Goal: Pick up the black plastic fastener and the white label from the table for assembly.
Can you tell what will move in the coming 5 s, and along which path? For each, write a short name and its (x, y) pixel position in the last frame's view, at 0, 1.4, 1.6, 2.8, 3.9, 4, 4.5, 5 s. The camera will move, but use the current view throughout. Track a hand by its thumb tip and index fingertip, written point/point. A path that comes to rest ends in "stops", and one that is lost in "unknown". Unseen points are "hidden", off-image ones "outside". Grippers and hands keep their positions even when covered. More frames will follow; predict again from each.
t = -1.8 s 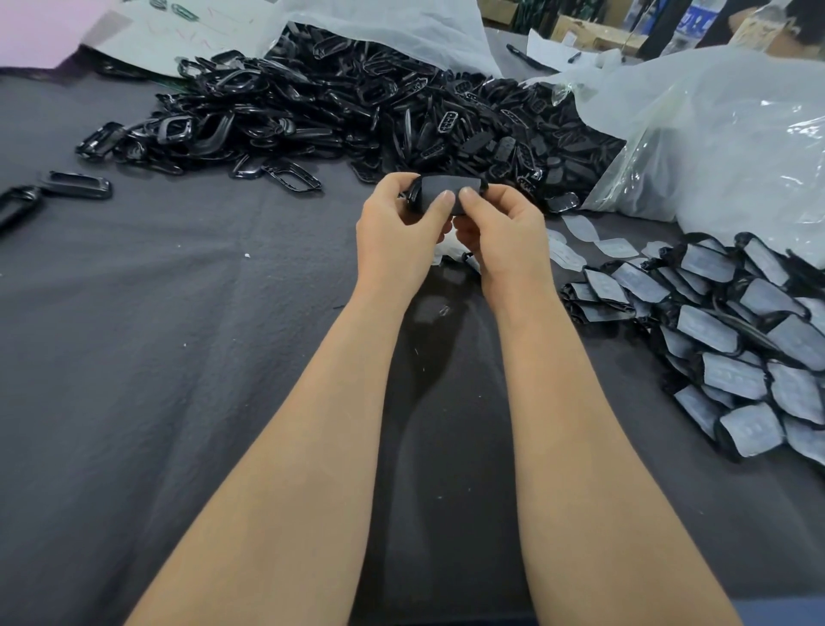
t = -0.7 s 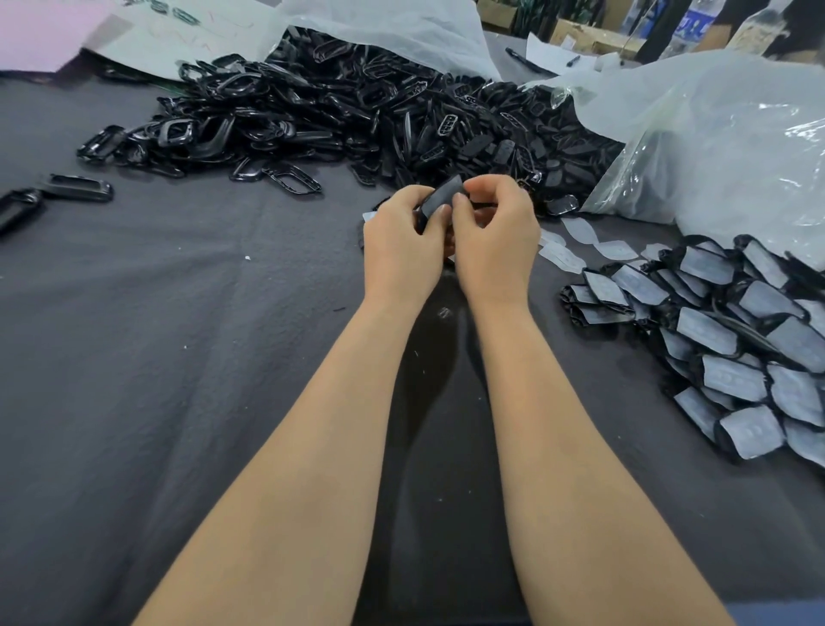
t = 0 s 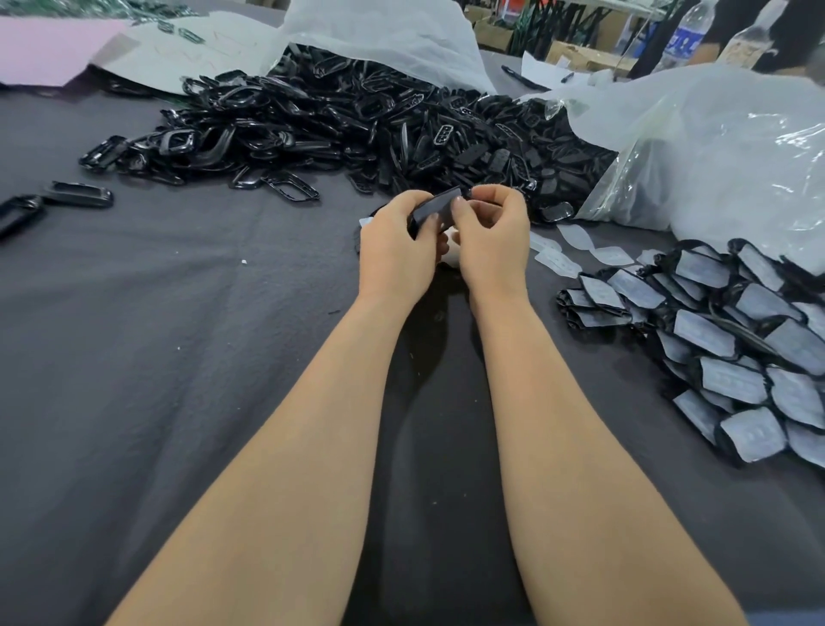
black fastener with white label: (436, 209) (434, 210) (436, 208) (431, 205) (428, 205) (426, 205) (427, 206) (598, 234)
left hand: (430, 212)/(437, 198) (421, 200)/(429, 200) (421, 196)/(429, 195) (407, 210)/(412, 180) (412, 199)/(409, 189) (410, 197)/(405, 188) (407, 199)/(408, 191) (578, 217)/(557, 215)
right hand: (456, 202)/(468, 196) (436, 197)/(459, 195) (452, 196)/(461, 199) (453, 207)/(456, 201) (454, 214)/(462, 199) (452, 213)/(460, 200) (453, 207)/(460, 198) (635, 226)/(639, 228)

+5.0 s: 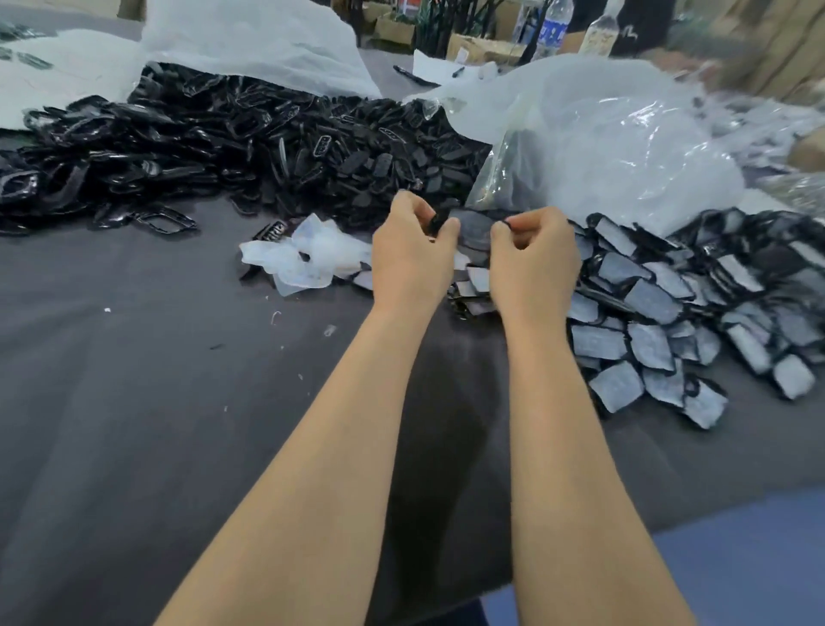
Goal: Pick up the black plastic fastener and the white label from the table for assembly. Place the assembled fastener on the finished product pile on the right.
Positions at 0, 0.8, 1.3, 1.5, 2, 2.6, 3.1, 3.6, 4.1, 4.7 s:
black fastener with white label: (472, 230) (534, 274) stops
glossy black oval fastener frame: (165, 221) (165, 221) (165, 221) (165, 221) (162, 221) (187, 217) (214, 210) (285, 213) (298, 223) (283, 220)
small black plastic insert: hidden hidden hidden hidden hidden hidden (266, 220) (302, 196) (303, 229) (343, 212)
left hand: (453, 215)/(433, 216) (371, 182)/(375, 177) (123, 219)/(121, 207) (119, 226)/(113, 219) (140, 213)/(91, 203) (157, 223)/(151, 218) (182, 221)/(173, 215) (253, 212)/(254, 200) (267, 229)/(263, 208) (258, 237)/(251, 209)
right hand: (502, 218)/(507, 219) (416, 226)/(411, 223) (191, 231)/(171, 212) (165, 226)/(174, 215) (201, 234)/(182, 224) (313, 189)/(299, 177) (272, 226)/(276, 215) (322, 202)/(312, 184) (333, 230)/(314, 220) (331, 232)/(349, 190)

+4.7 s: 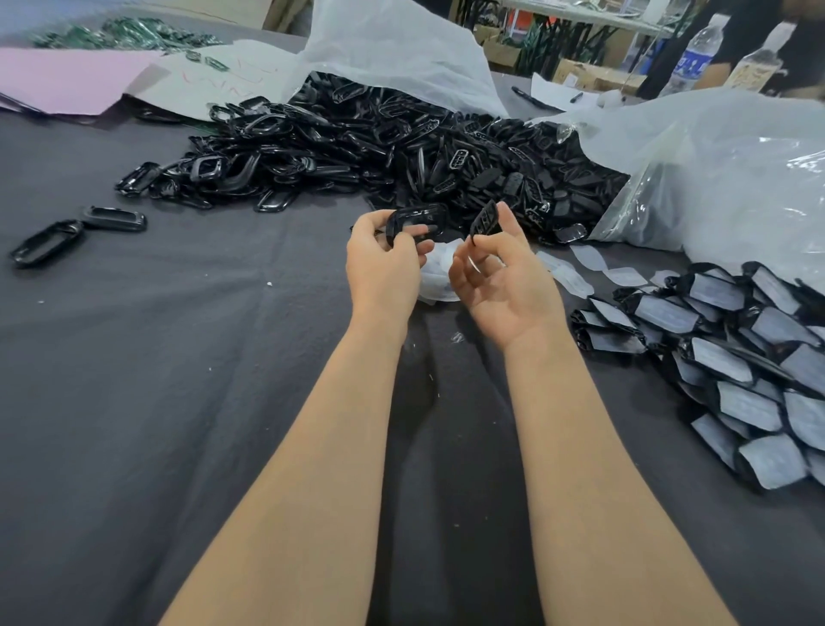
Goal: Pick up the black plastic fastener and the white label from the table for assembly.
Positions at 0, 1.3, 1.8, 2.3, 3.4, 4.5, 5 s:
glossy black oval fastener frame: (416, 223) (451, 227) (447, 226) (447, 229) (401, 213) (433, 217) (448, 218)
small black plastic insert: (483, 223) (455, 231) (453, 230) (454, 232) (409, 213) hidden hidden
translucent white label: hidden hidden hidden hidden (424, 281) (451, 213) (459, 221)
left hand: (399, 237)/(403, 211) (441, 232)/(437, 222) (435, 223)/(443, 223) (433, 226)/(441, 225) (384, 218)/(389, 216) (422, 220)/(423, 211) (443, 224)/(454, 211)
right hand: (467, 241)/(493, 203) (468, 224)/(482, 222) (470, 221)/(480, 221) (466, 229)/(469, 230) (419, 284)/(425, 277) (474, 215)/(478, 211) (480, 222)/(482, 218)

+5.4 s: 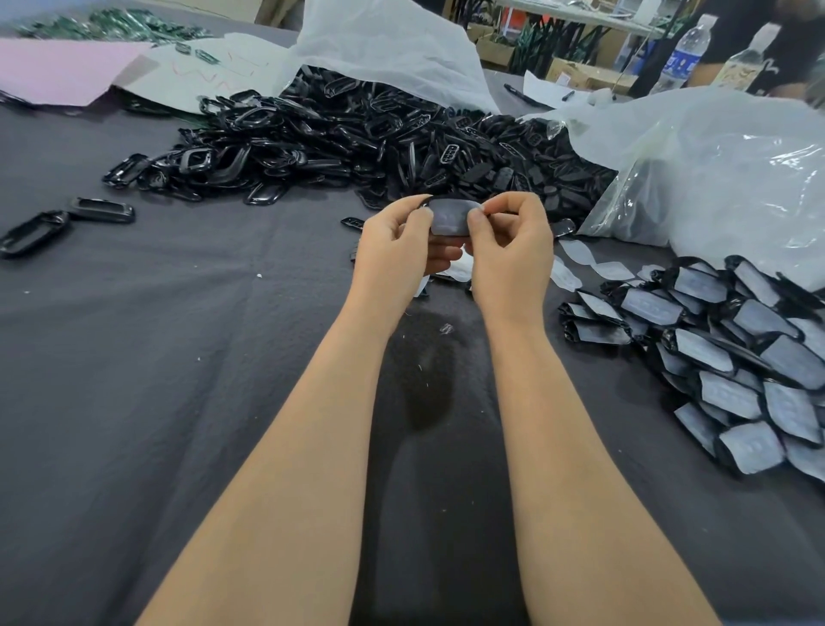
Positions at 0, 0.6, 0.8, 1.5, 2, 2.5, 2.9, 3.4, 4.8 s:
glossy black oval fastener frame: (447, 217) (448, 221) (451, 222) (444, 224) (444, 224) (448, 229) (441, 234) stops
translucent white label: (451, 217) (452, 219) (454, 221) (448, 223) (450, 223) (449, 229) (443, 234) (450, 235) (443, 232)
left hand: (422, 213)/(443, 203) (434, 220)/(438, 212) (440, 220)/(441, 208) (434, 224)/(432, 214) (437, 221)/(439, 211) (437, 226)/(439, 214) (435, 220)/(432, 227) (433, 225)/(438, 227) (423, 246)/(435, 217)
right hand: (475, 212)/(483, 208) (465, 222)/(461, 217) (469, 224)/(464, 220) (469, 222)/(480, 213) (472, 217)/(478, 218) (469, 223)/(471, 216) (452, 223)/(460, 216) (467, 227)/(467, 221) (457, 237)/(467, 230)

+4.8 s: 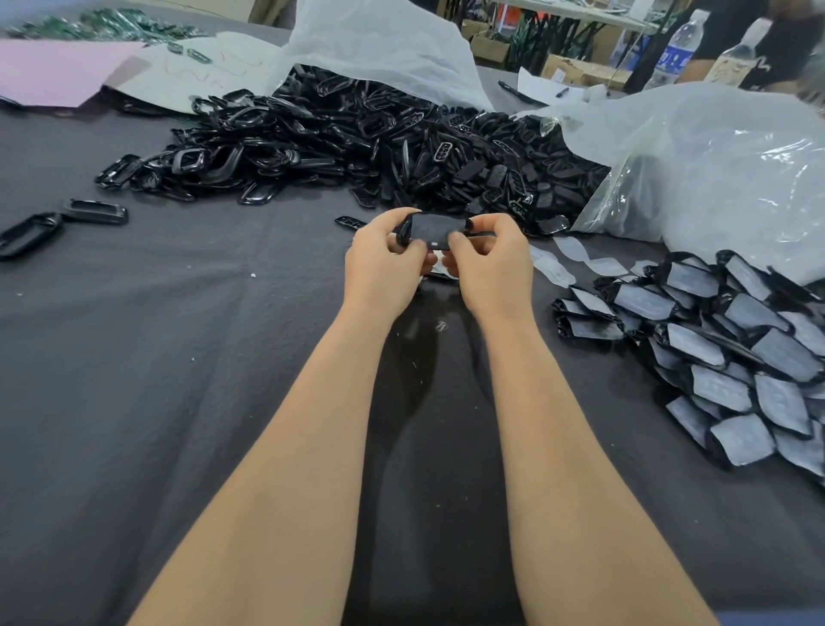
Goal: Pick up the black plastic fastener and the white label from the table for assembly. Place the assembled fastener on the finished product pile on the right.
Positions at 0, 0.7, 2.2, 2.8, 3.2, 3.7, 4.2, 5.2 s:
glossy black oval fastener frame: (434, 231) (431, 238) (683, 287) (669, 304) (660, 315) stops
translucent white label: (436, 230) (433, 237) (684, 287) (670, 304) (661, 315) stops
bunch of white labels: (440, 265) (440, 265) (440, 265) (440, 265) (440, 265) (425, 229) (412, 244) (419, 250)
glossy black oval fastener frame: (256, 194) (256, 194) (256, 194) (256, 194) (256, 194) (256, 194) (256, 194) (256, 220)
left hand: (417, 243)/(428, 215) (420, 233)/(424, 227) (660, 268)/(651, 256) (595, 218)/(591, 212) (336, 208)/(341, 189) (323, 213)/(322, 195) (351, 211)/(342, 194) (183, 198)/(174, 181)
right hand: (450, 235)/(460, 227) (447, 230)/(457, 232) (725, 283)/(733, 286) (662, 242)/(665, 230) (383, 236)/(380, 213) (454, 206)/(446, 202) (431, 232)/(417, 206) (260, 213)/(268, 206)

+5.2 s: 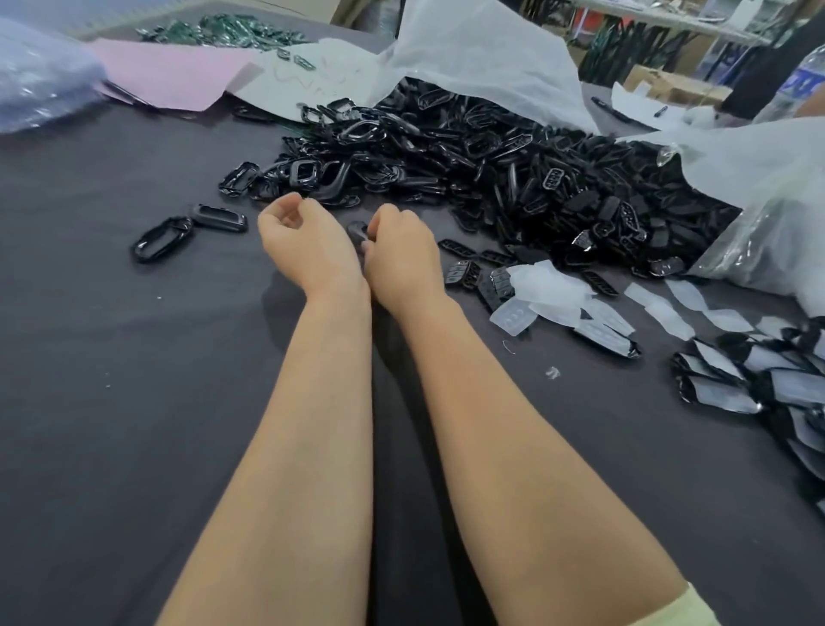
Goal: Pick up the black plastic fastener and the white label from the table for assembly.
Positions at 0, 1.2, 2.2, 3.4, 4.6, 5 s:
glossy black oval fastener frame: (361, 235) (466, 232) (508, 241) (510, 240) (523, 249) (524, 249)
small black plastic insert: hidden (494, 276) (558, 261) (562, 254) (564, 269) (566, 255)
left hand: (306, 212)/(301, 197) (443, 245)/(454, 237) (484, 253)/(489, 238) (483, 252)/(488, 238) (495, 249)/(507, 238) (497, 250)/(510, 238)
right hand: (371, 231)/(376, 223) (500, 274)/(511, 263) (560, 264)/(572, 237) (572, 253)/(566, 253) (582, 259)/(586, 245) (590, 261)/(589, 256)

